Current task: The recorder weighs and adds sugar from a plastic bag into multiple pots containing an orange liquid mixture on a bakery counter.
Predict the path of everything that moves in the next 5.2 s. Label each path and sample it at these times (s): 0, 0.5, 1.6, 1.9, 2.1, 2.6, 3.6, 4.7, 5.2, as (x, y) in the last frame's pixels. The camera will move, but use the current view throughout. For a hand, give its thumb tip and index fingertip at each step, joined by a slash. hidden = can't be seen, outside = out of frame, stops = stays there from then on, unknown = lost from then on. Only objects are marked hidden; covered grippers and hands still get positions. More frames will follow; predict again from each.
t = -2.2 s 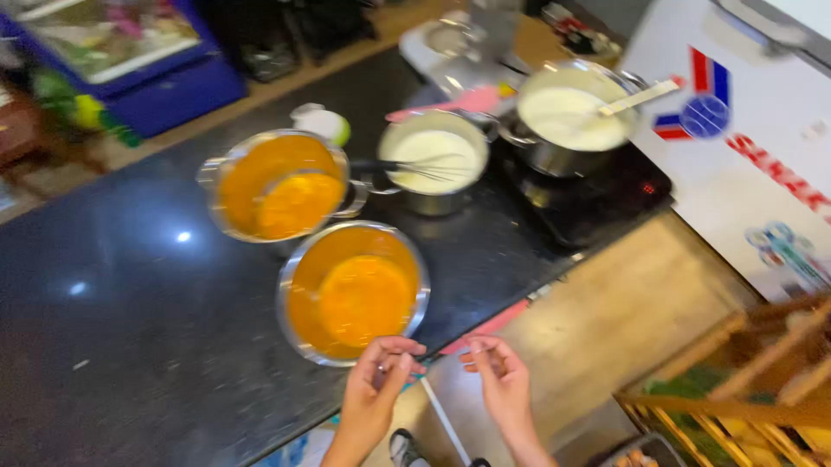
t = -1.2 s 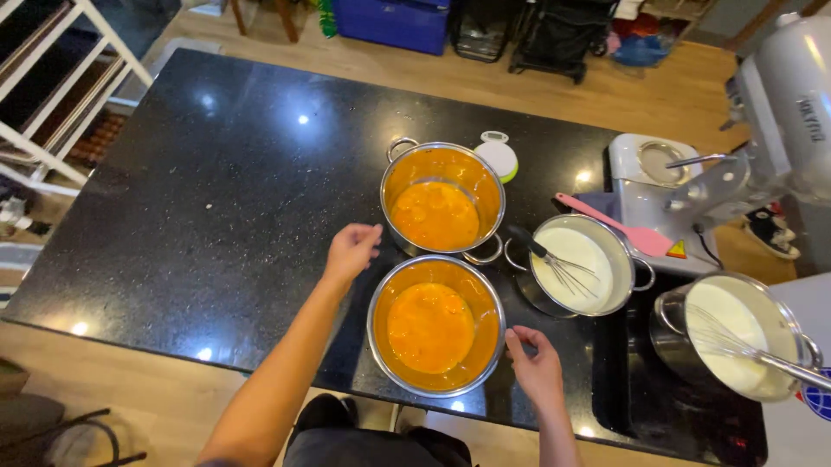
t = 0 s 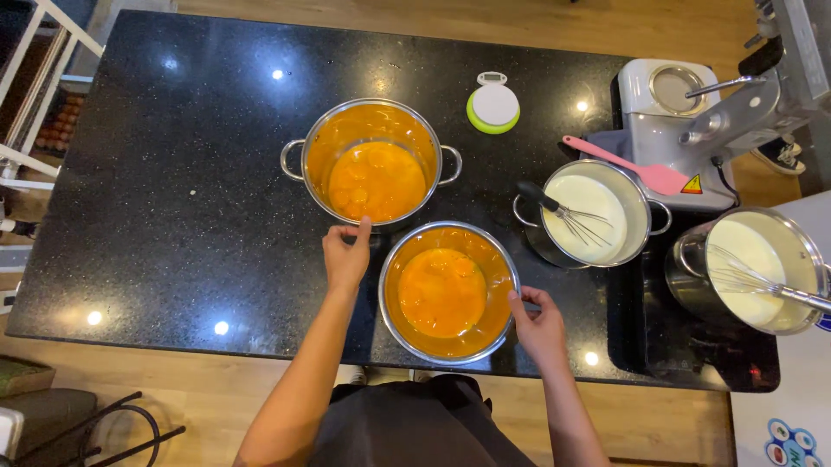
steel mixing bowl with orange mixture: (448, 293) (453, 292) (458, 283) (447, 279) (448, 278) (440, 280) (394, 290) stops
two-handled steel pot with orange mixture: (371, 163) (386, 157) (386, 157) (386, 157) (386, 157) (386, 157) (386, 157) (386, 157) (391, 152)
smaller steel pot of milk: (593, 214) (593, 214) (593, 214) (593, 214) (593, 214) (593, 214) (593, 214) (553, 258) (549, 257)
left hand: (366, 221)/(355, 235) (343, 287)/(341, 291) (359, 208)/(346, 198) (366, 234)/(347, 229) (382, 261)/(370, 258) (381, 266)/(377, 268) (328, 254)/(322, 257) (345, 229)/(324, 217) (357, 198)/(346, 191)
right hand: (513, 293)/(519, 291) (514, 288)/(516, 285) (529, 288)/(522, 286) (528, 275)/(520, 270) (522, 276)/(515, 270) (509, 263)/(502, 258) (531, 217)/(524, 211) (586, 319)/(575, 324) (591, 320)/(585, 317)

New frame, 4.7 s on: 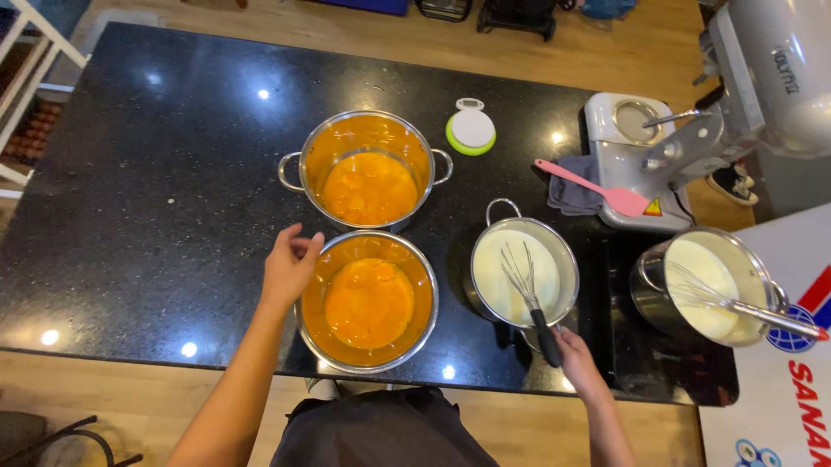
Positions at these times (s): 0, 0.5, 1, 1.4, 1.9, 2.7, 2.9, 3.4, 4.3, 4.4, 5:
two-handled steel pot with orange mixture: (366, 170) (368, 166) (395, 158) stops
black-handled whisk: (534, 305) (534, 305) (534, 305) (534, 305) (545, 278) (545, 296) (542, 295) (565, 289) stops
steel whisk with red tip: (735, 306) (735, 306) (735, 306) (735, 306) (735, 306) (735, 306) (735, 306) (735, 306) (735, 306) (735, 306) (778, 314)
left hand: (320, 238)/(299, 227) (333, 209)/(323, 203) (362, 200)/(344, 192) (344, 220)/(330, 217) (305, 275)/(296, 275) (301, 274)/(279, 270) (310, 264)/(290, 257) (451, 274)/(445, 254) (644, 303)/(635, 281) (654, 302)/(636, 277) (621, 272)/(610, 250)
right hand: (555, 333)/(545, 339) (559, 334)/(553, 331) (568, 339)/(560, 333) (573, 351)/(564, 353) (574, 280)/(571, 289) (576, 307)/(580, 314) (591, 324)/(593, 335) (711, 410)/(748, 396) (811, 355)/(805, 346) (813, 327)/(801, 327) outside

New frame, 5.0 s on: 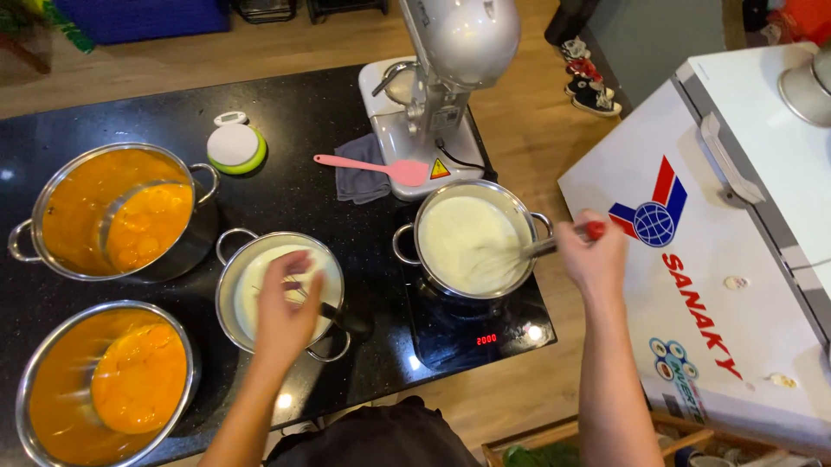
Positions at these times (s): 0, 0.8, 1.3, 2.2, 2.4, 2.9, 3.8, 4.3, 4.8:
steel mixing bowl with orange mixture: (108, 384) (108, 384) (108, 384) (108, 384) (108, 384) (149, 380) (9, 362) outside (47, 374)
two-handled steel pot with orange mixture: (117, 213) (117, 213) (117, 213) (126, 208) (102, 202) (115, 209) stops
smaller steel pot of milk: (279, 293) (282, 291) (296, 277) (311, 256) stops
steel whisk with red tip: (535, 248) (524, 231) (510, 232) stops
white and green kitchen scale: (235, 145) (235, 145) (235, 145) (235, 145) (235, 145) (238, 138) (155, 300) (114, 354) hidden
left hand: (320, 274)/(305, 254) (248, 334)/(249, 328) (255, 309)/(254, 303) (226, 334)/(225, 310) (61, 404)/(63, 387) (75, 454)/(90, 456) outside outside outside
right hand: (565, 228)/(581, 246) (566, 233)/(618, 229) (299, 214)/(311, 196) (175, 219)/(183, 230) (176, 221)/(171, 218) (238, 157)/(232, 122) (137, 340)/(197, 283) (109, 394)/(132, 332) (94, 464)/(113, 425)

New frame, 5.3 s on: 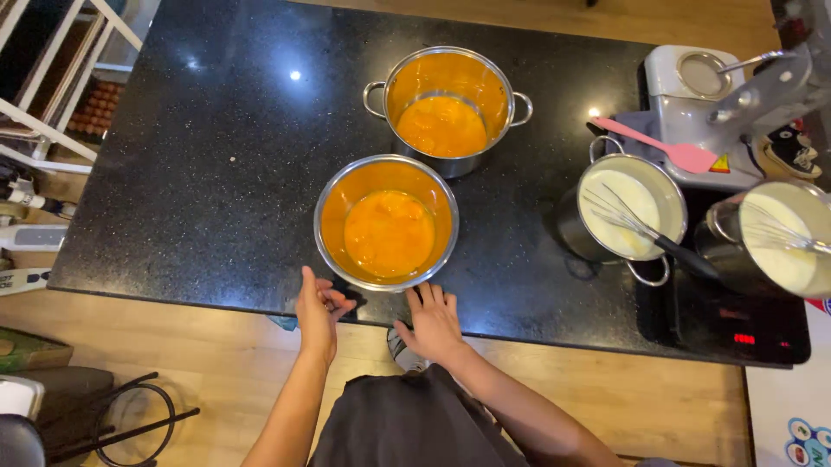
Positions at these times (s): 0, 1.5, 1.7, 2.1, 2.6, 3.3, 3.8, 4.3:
rectangular metal tray: hidden (475, 297) (506, 302) stops
teal plastic box lid: hidden (463, 335) (463, 335) (436, 313) (424, 305) (428, 322) (432, 318) (451, 285)
left hand: (306, 273)/(330, 284) (445, 288)/(434, 297) (416, 285)/(408, 270) (357, 277)/(341, 266) (345, 273)/(325, 261) (362, 292)/(359, 297) (389, 314)/(387, 313) (417, 292)/(413, 287)
right hand: (398, 327)/(409, 288) (419, 358)/(421, 355) (426, 351)/(431, 348) (412, 331)/(433, 318) (410, 332)/(445, 319) (425, 338)/(459, 329) (434, 343)/(453, 345) (466, 340)/(459, 329)

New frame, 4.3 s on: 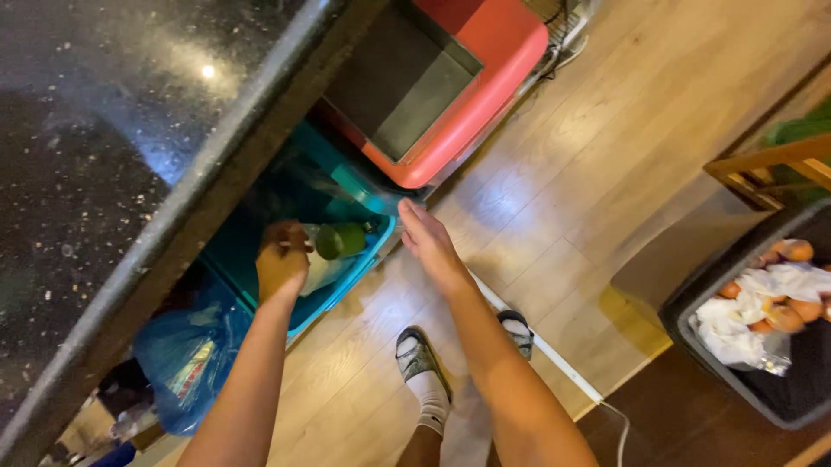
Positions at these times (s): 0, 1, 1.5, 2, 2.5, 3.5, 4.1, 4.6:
teal plastic box lid: (318, 166) (359, 166) hidden hidden hidden hidden hidden hidden
printed clear plastic sugar bag: hidden hidden (441, 395) outside hidden hidden hidden hidden
left hand: (297, 226)/(296, 225) (300, 172)/(293, 168) outside unknown
right hand: (409, 207)/(405, 203) (457, 246)/(439, 247) (485, 355)/(454, 377) outside unknown

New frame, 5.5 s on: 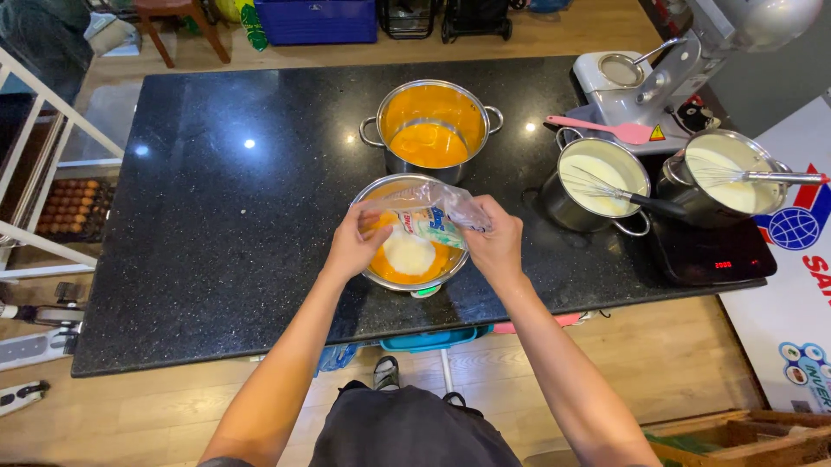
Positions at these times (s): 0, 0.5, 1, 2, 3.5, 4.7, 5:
printed clear plastic sugar bag: (428, 214) (426, 211) (426, 207) (429, 204) (421, 221) outside outside
left hand: (387, 227)/(376, 204) (386, 227)/(376, 206) (389, 228)/(386, 221) (387, 225)/(383, 219) (405, 232)/(392, 201) (534, 426)/(532, 411) (448, 408)/(449, 391)
right hand: (457, 217)/(465, 206) (452, 210)/(462, 197) (445, 209)/(457, 186) (472, 201)/(468, 184) (452, 230)/(452, 217) outside outside

